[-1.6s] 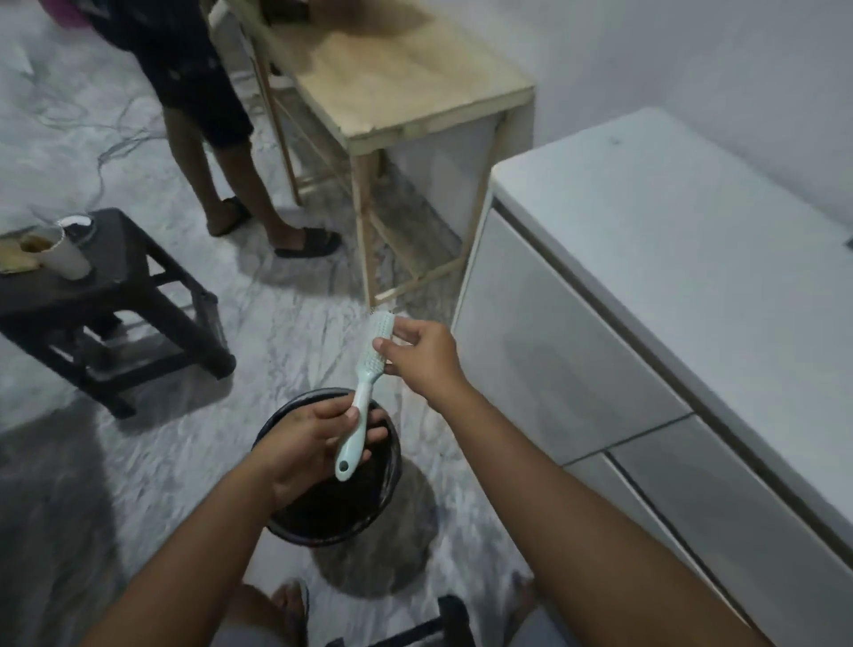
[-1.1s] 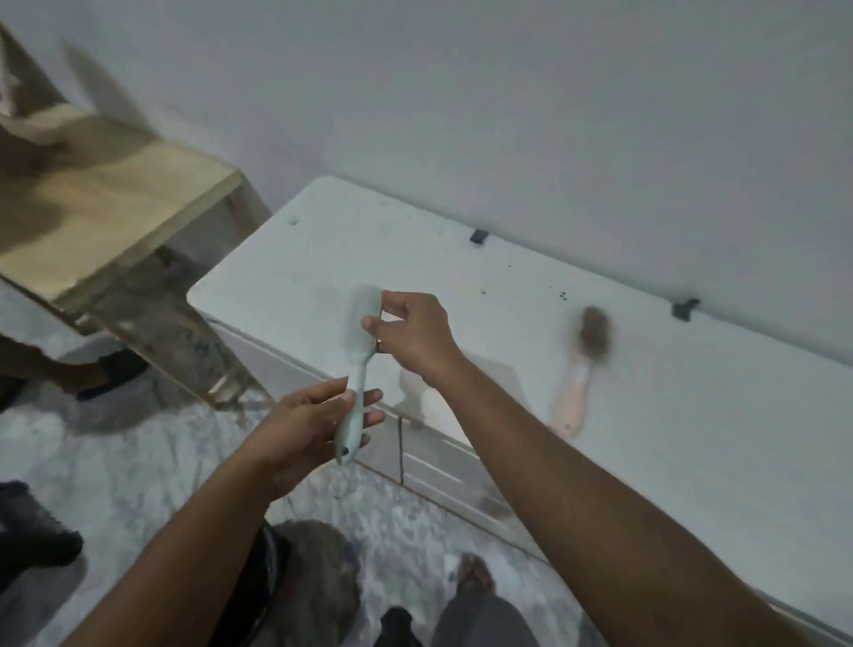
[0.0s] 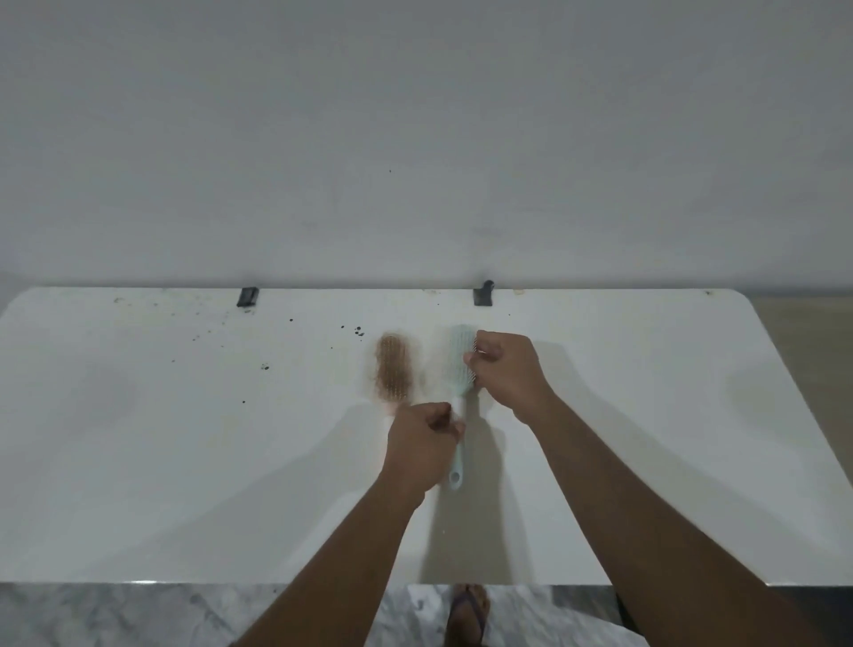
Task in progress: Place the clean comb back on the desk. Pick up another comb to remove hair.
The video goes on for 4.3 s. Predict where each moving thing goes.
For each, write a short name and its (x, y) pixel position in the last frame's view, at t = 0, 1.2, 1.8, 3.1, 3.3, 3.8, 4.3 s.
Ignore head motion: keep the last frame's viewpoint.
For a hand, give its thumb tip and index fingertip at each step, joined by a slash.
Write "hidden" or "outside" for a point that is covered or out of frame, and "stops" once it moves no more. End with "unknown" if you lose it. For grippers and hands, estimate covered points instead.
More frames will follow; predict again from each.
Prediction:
mint green hairbrush: (458, 404) (450, 441) (450, 441) hidden hidden hidden hidden
pink hairbrush: (396, 395) (395, 417) (395, 418) outside outside outside outside
left hand: (458, 425)/(454, 441) (378, 420)/(364, 418) (392, 456)/(384, 447) outside outside outside outside
right hand: (473, 358)/(473, 369) (397, 363)/(411, 347) (383, 382)/(410, 373) outside outside outside outside

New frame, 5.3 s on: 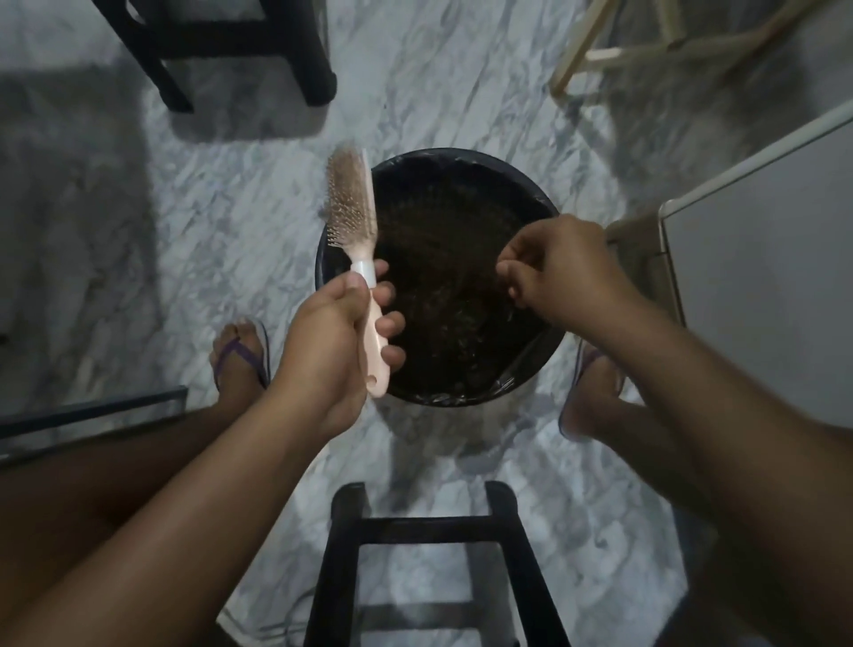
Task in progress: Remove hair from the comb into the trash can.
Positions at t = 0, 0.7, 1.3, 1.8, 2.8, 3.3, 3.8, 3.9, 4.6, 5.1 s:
pink hairbrush: (363, 269) (396, 284) (398, 296) (384, 288) (415, 298) (404, 288) (407, 291) (395, 293) (401, 283) (382, 252)
left hand: (370, 287)/(393, 265) (396, 307)/(417, 292) (403, 319)/(419, 295) (385, 309)/(403, 289) (422, 333)/(430, 295) (412, 321)/(419, 281) (418, 316)/(432, 289) (408, 317)/(424, 294) (413, 314)/(427, 279) (399, 291)/(413, 246)
right hand: (504, 263)/(503, 273) (411, 257)/(411, 244) (470, 282)/(476, 287) (483, 323)/(465, 279) (503, 82)/(493, 110) (490, 237)/(490, 188) (435, 158)/(436, 160) (491, 68)/(484, 102) (499, 216)/(556, 88) (465, 304)/(459, 309)

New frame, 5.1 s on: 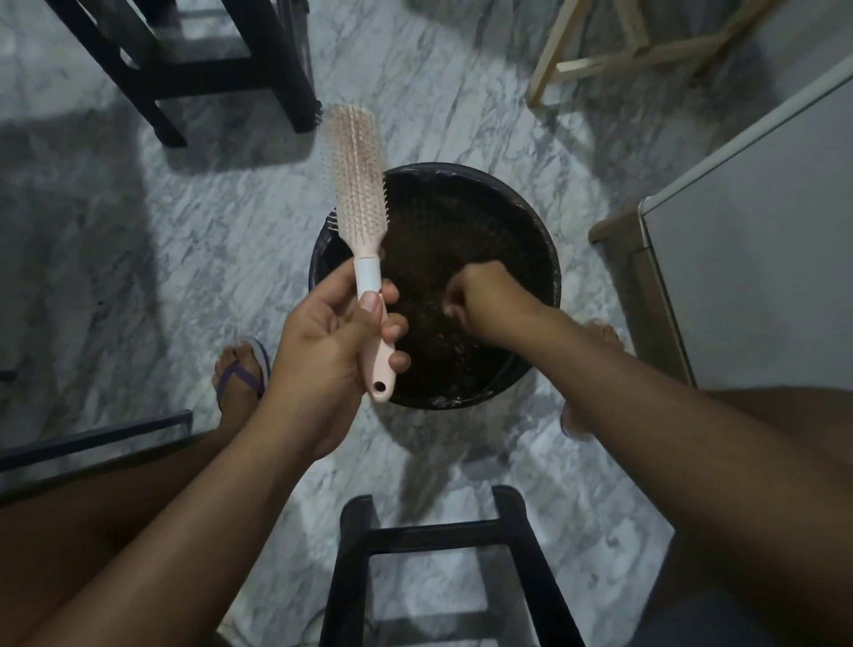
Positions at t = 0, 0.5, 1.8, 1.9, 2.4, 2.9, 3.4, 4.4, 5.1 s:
pink hairbrush: (367, 260) (394, 279) (383, 276) (375, 273) (385, 292) (413, 323) (422, 337) stops
left hand: (385, 296)/(396, 253) (407, 319)/(421, 277) (396, 313)/(404, 272) (390, 311)/(395, 269) (396, 327)/(406, 287) (420, 359)/(428, 311) (430, 366)/(444, 331) (421, 364)/(429, 330) (425, 370)/(431, 336)
right hand: (454, 308)/(449, 314) (432, 246)/(449, 110) (443, 222)/(447, 238) (453, 238)/(456, 257) (432, 199)/(424, 209) (420, 217)/(424, 212) (423, 197)/(423, 209) (409, 268)/(425, 231) (490, 122)/(482, 156)

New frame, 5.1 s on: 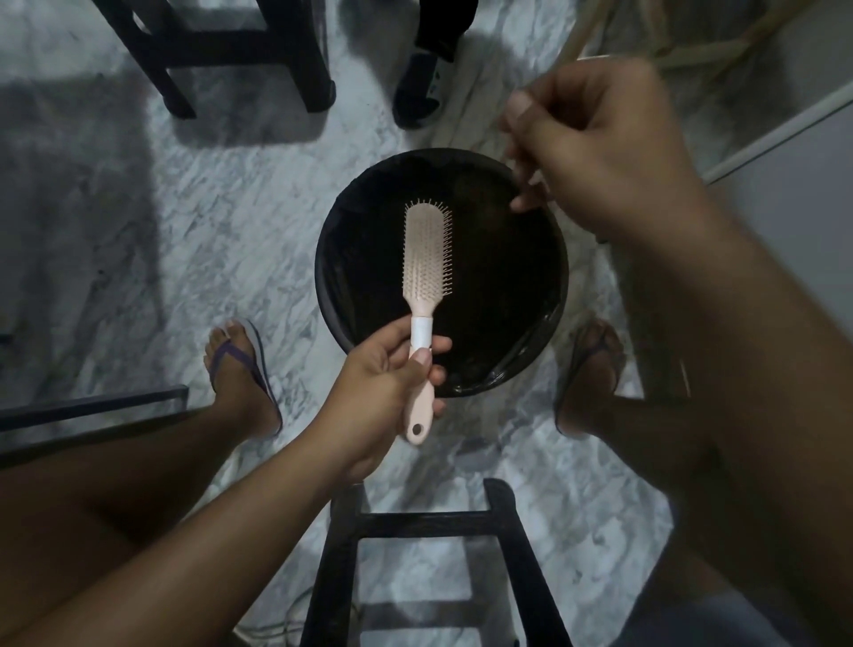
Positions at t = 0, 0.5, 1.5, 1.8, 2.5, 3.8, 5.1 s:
pink hairbrush: (422, 321) (424, 315) (400, 285) (409, 294) (410, 301) (425, 320) (429, 315)
left hand: (430, 353)/(438, 320) (431, 352)/(440, 316) (413, 323)/(423, 287) (419, 333)/(429, 295) (419, 338)/(429, 301) (432, 365)/(442, 322) (436, 358)/(448, 316)
right hand: (516, 101)/(505, 136) (445, 193)/(472, 148) (475, 310)/(487, 299) (446, 227)/(440, 228) (461, 271)/(458, 234) (508, 161)/(503, 180) (435, 201)/(459, 156)

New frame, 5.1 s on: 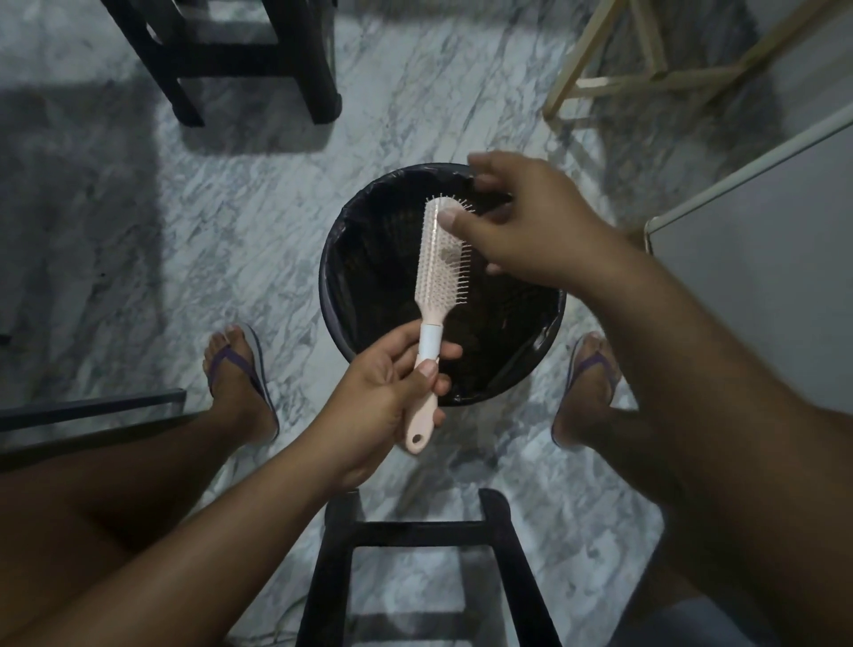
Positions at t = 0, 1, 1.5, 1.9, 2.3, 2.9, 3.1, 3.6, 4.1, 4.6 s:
pink hairbrush: (432, 326) (424, 325) (406, 301) (419, 308) (413, 303) (449, 323) (452, 324) (418, 317) (417, 306) (425, 307)
left hand: (437, 368)/(450, 327) (430, 362)/(446, 332) (413, 338)/(427, 310) (422, 346)/(437, 314) (418, 338)/(432, 309) (442, 365)/(457, 328) (449, 370)/(464, 335) (425, 352)/(440, 319) (420, 346)/(435, 318) (433, 347)/(447, 311)
right hand: (440, 216)/(463, 173) (425, 248)/(457, 249) (499, 191)/(486, 208) (426, 255)/(441, 268) (476, 163)/(480, 205) (453, 196)/(453, 199) (499, 149)/(492, 164) (412, 273)/(426, 255) (422, 247)/(431, 242) (449, 151)/(486, 192)

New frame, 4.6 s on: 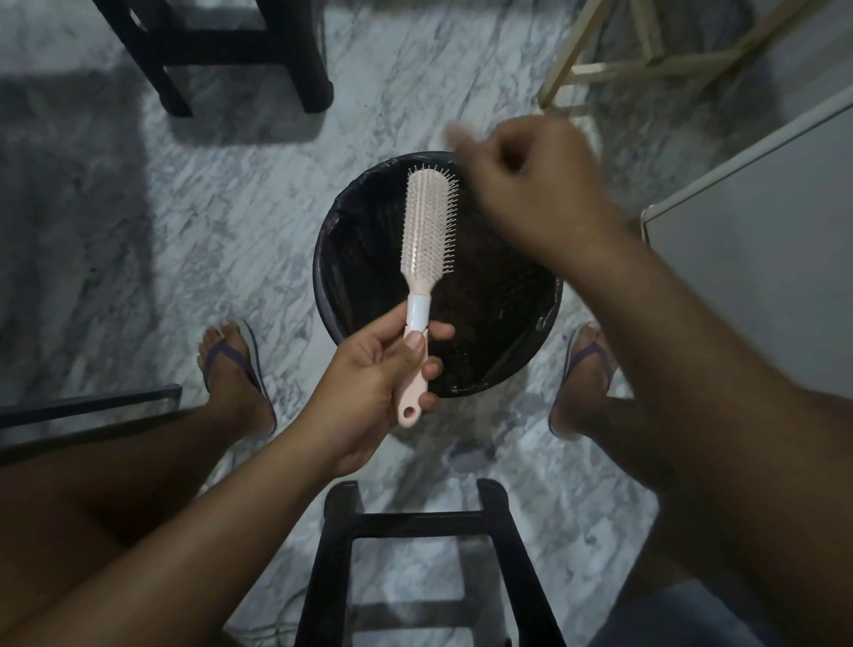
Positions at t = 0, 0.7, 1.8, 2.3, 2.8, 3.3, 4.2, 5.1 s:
pink hairbrush: (420, 297) (431, 308) (413, 305) (432, 324) (423, 314) (422, 318) (438, 308) (419, 297)
left hand: (428, 338)/(442, 302) (438, 356)/(454, 313) (421, 352)/(434, 309) (432, 371)/(444, 324) (424, 356)/(452, 322) (418, 357)/(450, 325) (437, 354)/(460, 327) (423, 344)/(441, 309)
right hand: (442, 137)/(480, 179) (513, 103)/(490, 136) (430, 167)/(450, 218) (421, 206)/(426, 192) (462, 177)/(451, 188) (452, 217)/(466, 210) (454, 191)/(454, 168) (466, 172)/(469, 173)

